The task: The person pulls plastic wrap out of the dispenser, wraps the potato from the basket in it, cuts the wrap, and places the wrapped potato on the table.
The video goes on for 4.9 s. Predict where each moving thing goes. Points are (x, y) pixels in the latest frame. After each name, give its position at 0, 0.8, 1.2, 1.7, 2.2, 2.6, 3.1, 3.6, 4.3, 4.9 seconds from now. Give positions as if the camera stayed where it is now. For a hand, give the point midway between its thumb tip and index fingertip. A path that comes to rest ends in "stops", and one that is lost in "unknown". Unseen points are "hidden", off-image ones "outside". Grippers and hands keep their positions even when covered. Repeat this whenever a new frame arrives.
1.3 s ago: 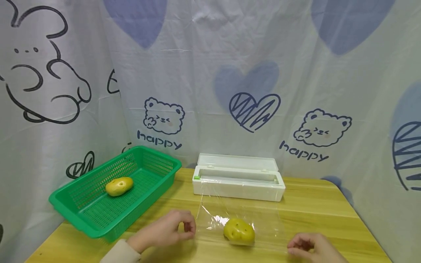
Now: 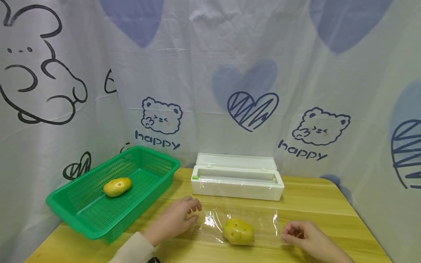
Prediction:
right hand: (278, 231) (277, 230) (265, 227) (245, 235) (243, 231) (241, 232) (241, 232) (241, 233) (243, 228) (242, 221)

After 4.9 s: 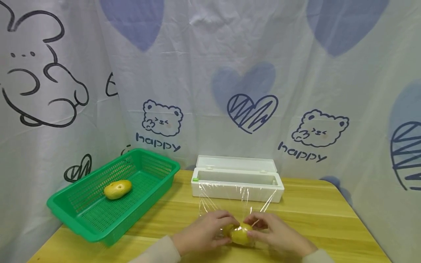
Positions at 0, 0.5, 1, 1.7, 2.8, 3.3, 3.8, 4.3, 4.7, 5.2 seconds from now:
yellow potato: (241, 234) (240, 228) (239, 222) (239, 216) (237, 211) (237, 209) (237, 209) (235, 210) (230, 212) (230, 212)
clear plastic wrap sheet: (239, 216) (240, 212) (238, 210) (239, 209) (238, 207) (237, 206) (237, 206) (235, 207) (211, 211) (211, 211)
left hand: (233, 228) (233, 222) (233, 218) (233, 214) (232, 207) (231, 205) (230, 203) (223, 199) (207, 186) (194, 179)
right hand: (242, 223) (240, 221) (239, 215) (240, 207) (238, 206) (238, 203) (240, 200) (240, 198) (236, 191) (216, 182)

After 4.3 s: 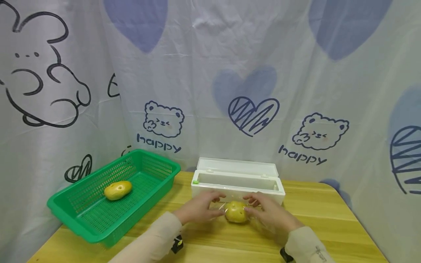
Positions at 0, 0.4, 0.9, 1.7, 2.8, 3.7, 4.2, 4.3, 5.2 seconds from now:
green slide cutter: (195, 183) (195, 183) (195, 183) (195, 183) (195, 183) (198, 183) (209, 185) (209, 185) (232, 187)
left hand: (223, 201) (207, 188) (195, 180) (200, 179) stops
right hand: (240, 200) (236, 193) (216, 184) (200, 179) (195, 180) (200, 181) (209, 182) (210, 182) (231, 185)

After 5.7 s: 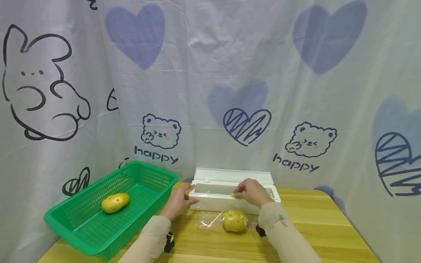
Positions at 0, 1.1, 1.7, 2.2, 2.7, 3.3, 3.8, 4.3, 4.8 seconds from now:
green slide cutter: (233, 195) (257, 196) (268, 198) (271, 199) stops
right hand: (232, 193) (254, 195) (264, 196) (267, 196) (271, 196) (272, 196) (272, 192) (262, 199) (241, 211)

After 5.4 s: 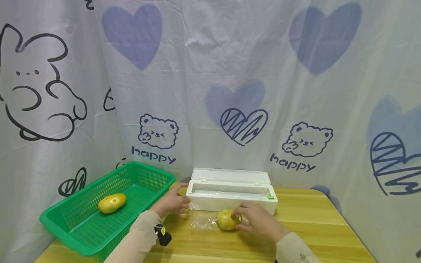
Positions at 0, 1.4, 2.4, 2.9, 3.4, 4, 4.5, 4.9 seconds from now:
yellow potato: (228, 219) (228, 219) (227, 224) (228, 229) (228, 235) stops
clear plastic wrap sheet: (222, 220) (227, 218) (227, 223) (228, 228) (227, 234) (227, 238) (227, 241) (226, 237)
left hand: (189, 189) (220, 214) (221, 218) (221, 222) (218, 225) (219, 232) (216, 231) (215, 227)
right hand: (232, 217) (230, 215) (230, 218) (229, 224) (228, 228) (229, 228) (229, 226) (227, 220)

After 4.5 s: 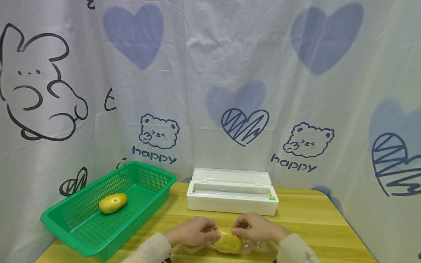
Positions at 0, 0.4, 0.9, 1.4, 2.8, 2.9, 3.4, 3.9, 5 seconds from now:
yellow potato: (228, 241) (227, 238) (225, 232) (226, 231) (224, 232) (225, 232) (225, 232) stops
clear plastic wrap sheet: (228, 241) (227, 238) (226, 232) (226, 231) (227, 232) (227, 232) stops
left hand: (217, 231) (216, 228) (219, 219) (219, 225) (218, 228) stops

